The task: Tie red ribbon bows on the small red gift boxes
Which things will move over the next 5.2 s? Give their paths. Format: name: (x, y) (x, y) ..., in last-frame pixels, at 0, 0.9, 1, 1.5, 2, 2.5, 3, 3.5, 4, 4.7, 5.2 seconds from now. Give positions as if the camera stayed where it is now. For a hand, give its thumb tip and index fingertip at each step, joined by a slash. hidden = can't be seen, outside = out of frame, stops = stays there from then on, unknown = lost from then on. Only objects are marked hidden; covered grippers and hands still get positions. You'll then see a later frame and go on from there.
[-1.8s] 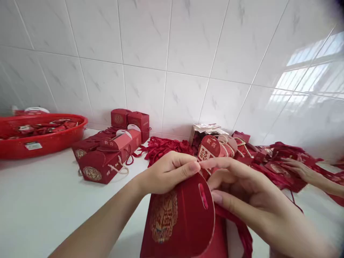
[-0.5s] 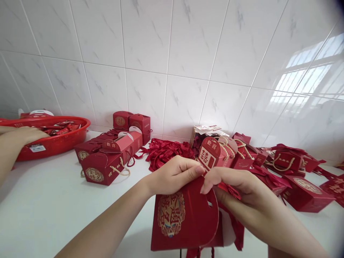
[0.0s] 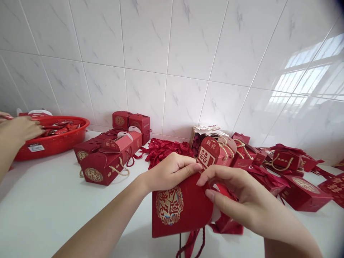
small red gift box with cord handle: (180, 204) (174, 196) (166, 196) (166, 199) (166, 199) (166, 199) (166, 199) (189, 201) (185, 202) (183, 210) (183, 211)
red satin ribbon: (223, 192) (193, 174) (190, 172) (183, 166) (164, 176) (166, 178) (168, 176) (185, 179) (187, 182) (187, 188) (190, 188)
left hand: (202, 166)/(192, 183) (189, 161)/(188, 169) (186, 161)/(190, 168) (183, 164)/(183, 168) (165, 134)/(160, 138) (136, 135)/(127, 141) (146, 133)/(143, 134) (159, 130)/(157, 129) (166, 132)/(164, 130) (171, 131)/(171, 129) (185, 142)/(183, 132)

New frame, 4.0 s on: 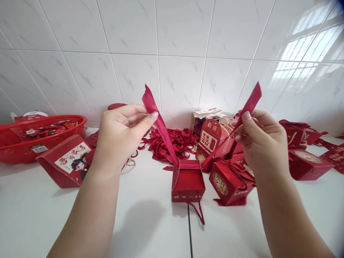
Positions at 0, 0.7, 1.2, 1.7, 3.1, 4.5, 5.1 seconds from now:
small red gift box with cord handle: (188, 183) (187, 190) (187, 191) (187, 191) (187, 191) (189, 207) (193, 209)
red satin ribbon: (187, 165) (187, 170) (189, 170) (191, 169) (189, 178) (189, 185) (191, 189)
left hand: (159, 116)/(157, 115) (164, 114)/(165, 113) (180, 124)/(178, 114) (197, 150)/(195, 129) (149, 174)/(152, 176) (185, 181)/(189, 189) (180, 195)/(193, 193)
right hand: (243, 115)/(242, 116) (240, 116)/(235, 120) (221, 128)/(218, 126) (206, 143)/(198, 142) (248, 164)/(245, 163) (207, 176)/(208, 186) (197, 194)/(195, 197)

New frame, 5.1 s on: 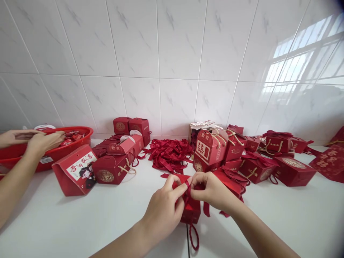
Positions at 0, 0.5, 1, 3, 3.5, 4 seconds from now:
small red gift box with cord handle: (189, 206) (186, 205) (185, 201) hidden (288, 162) (288, 162)
red satin ribbon: (187, 188) (189, 186) (185, 186) hidden (290, 153) (290, 153)
small red gift box with cord handle: (230, 185) (230, 185) (230, 185) (230, 185) (205, 198) (181, 217)
red satin ribbon: (226, 213) (226, 213) (226, 213) (226, 213) (212, 222) (177, 170)
left hand: (178, 196)/(190, 194) (186, 188)/(193, 193) (172, 183)/(172, 184) (169, 180)/(168, 174) (166, 184)/(169, 173) (171, 162)/(173, 164)
right hand: (193, 193)/(191, 195) (197, 192)/(197, 191) (203, 184)/(207, 184) (241, 139)/(257, 131) (203, 188)/(204, 167) (183, 155)/(176, 178)

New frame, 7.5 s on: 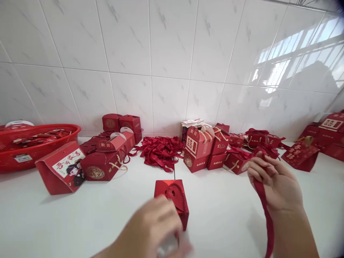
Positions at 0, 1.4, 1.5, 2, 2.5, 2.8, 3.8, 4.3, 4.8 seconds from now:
red satin ribbon: (264, 204) (213, 195) (211, 193) (208, 195) (208, 194) (209, 194) (196, 187) (191, 215) (192, 215)
left hand: (182, 223)/(172, 231) (159, 243)/(160, 255) (158, 240)/(162, 253) (166, 200)/(173, 186) (173, 190)/(177, 186) (174, 190)/(174, 194) (161, 193)/(158, 194) (155, 186)/(157, 182) (154, 187)/(156, 182)
right hand: (262, 158)/(264, 157) (200, 177)/(202, 187) (199, 177)/(202, 188) (196, 176)/(199, 187) (198, 175)/(203, 188) (195, 181)/(198, 191) (230, 158)/(225, 164) (168, 179)/(167, 183) (167, 182)/(167, 187)

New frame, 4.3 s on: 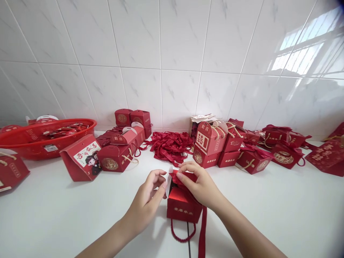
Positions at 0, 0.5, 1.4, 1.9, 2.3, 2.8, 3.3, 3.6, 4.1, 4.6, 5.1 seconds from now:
small red gift box with cord handle: (184, 199) (184, 199) (185, 199) (183, 198) (184, 197) (184, 197) (184, 197) (184, 197) (188, 201) (190, 204) (188, 202)
red satin ribbon: (203, 211) (203, 212) (191, 186) (198, 189) (199, 187) (192, 186) (188, 183) (189, 179) (192, 175) stops
left hand: (165, 180)/(167, 176) (165, 181)/(166, 176) (151, 181)/(144, 186) (178, 180)/(170, 186) (168, 176)/(162, 184) (170, 176)/(159, 190) (164, 193)/(167, 186) (149, 157)/(151, 160) (178, 127)/(183, 130) (185, 113)/(191, 118) (197, 141)/(192, 122)
right hand: (178, 174)/(177, 178) (177, 177)/(177, 182) (198, 168)/(196, 170) (199, 190)/(206, 201) (214, 177)/(210, 178) (211, 182)/(212, 186) (206, 204)/(201, 195) (229, 164)/(219, 163) (212, 129)/(209, 136) (217, 115)/(213, 117) (199, 136)/(196, 147)

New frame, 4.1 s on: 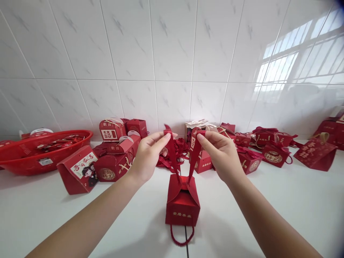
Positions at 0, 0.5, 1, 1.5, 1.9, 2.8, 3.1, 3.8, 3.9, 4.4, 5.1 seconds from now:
small red gift box with cord handle: (182, 201) (182, 203) (182, 203) (182, 203) (182, 203) (184, 200) (185, 201) (189, 220) (189, 214) (188, 213) (185, 208)
red satin ribbon: (184, 178) (182, 178) (183, 178) (182, 178) (183, 176) (183, 189) (183, 190) (185, 190) (185, 192) (184, 189) (183, 188)
left hand: (170, 135)/(175, 137) (175, 123)/(181, 127) (187, 146)/(182, 130) (178, 149)/(178, 143) (150, 158)/(152, 148) (175, 184)/(165, 191) (164, 195)/(163, 198) (182, 191)/(191, 189) (179, 194)/(189, 190) (181, 193)/(186, 199) (175, 184)/(169, 193)
right hand: (199, 135)/(198, 141) (202, 124)/(199, 125) (188, 142)/(186, 152) (193, 155)/(182, 158) (221, 164)/(226, 176) (194, 183)/(194, 177) (206, 186)/(213, 203) (181, 193)/(183, 196) (182, 195)/(182, 198) (190, 198)/(192, 197) (199, 189)/(204, 193)

